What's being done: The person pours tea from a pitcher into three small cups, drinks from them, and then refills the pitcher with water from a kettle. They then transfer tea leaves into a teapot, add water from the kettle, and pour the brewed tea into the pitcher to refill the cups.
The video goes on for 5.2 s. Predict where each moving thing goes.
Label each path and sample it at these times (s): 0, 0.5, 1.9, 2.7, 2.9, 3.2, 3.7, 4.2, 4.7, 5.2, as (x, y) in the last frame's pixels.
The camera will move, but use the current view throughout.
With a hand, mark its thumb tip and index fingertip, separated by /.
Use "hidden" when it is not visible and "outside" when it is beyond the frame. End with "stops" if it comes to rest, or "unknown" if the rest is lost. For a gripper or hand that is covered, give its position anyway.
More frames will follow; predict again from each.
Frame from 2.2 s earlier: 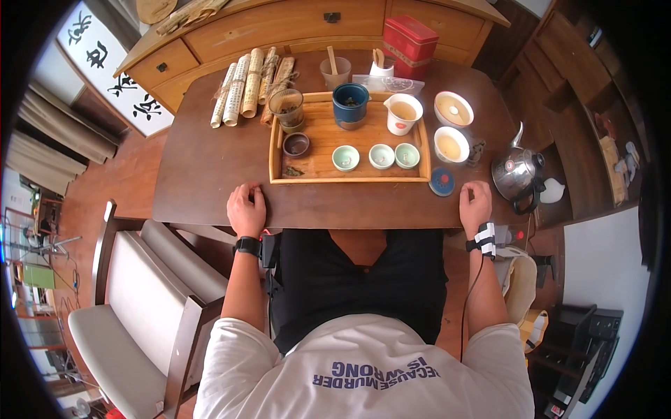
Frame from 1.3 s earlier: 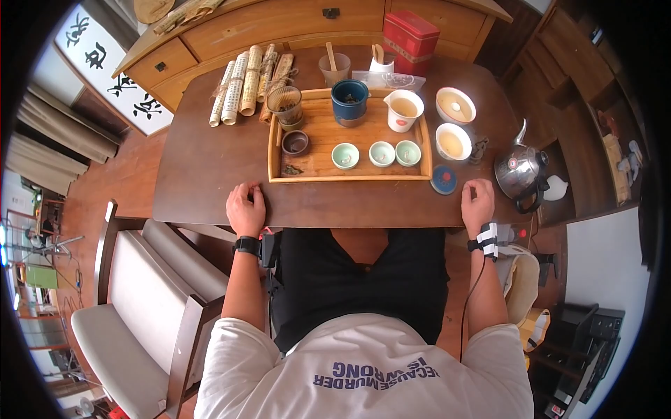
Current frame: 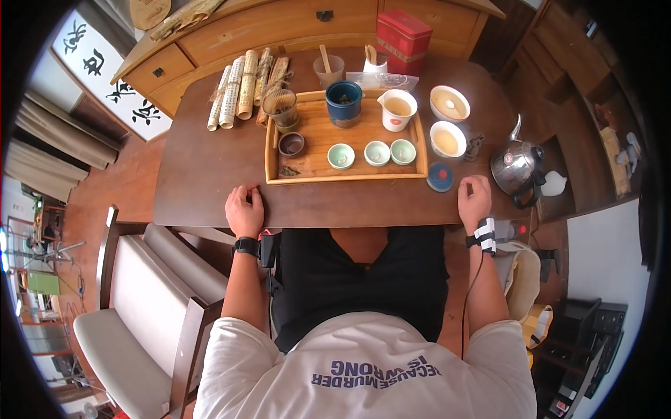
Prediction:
left hand: (253, 189)/(254, 187) (251, 190)/(252, 188) (486, 322)/(479, 319) (436, 272)/(443, 252) (333, 201)/(336, 190) (236, 180)/(235, 176) (250, 194)/(251, 192) stops

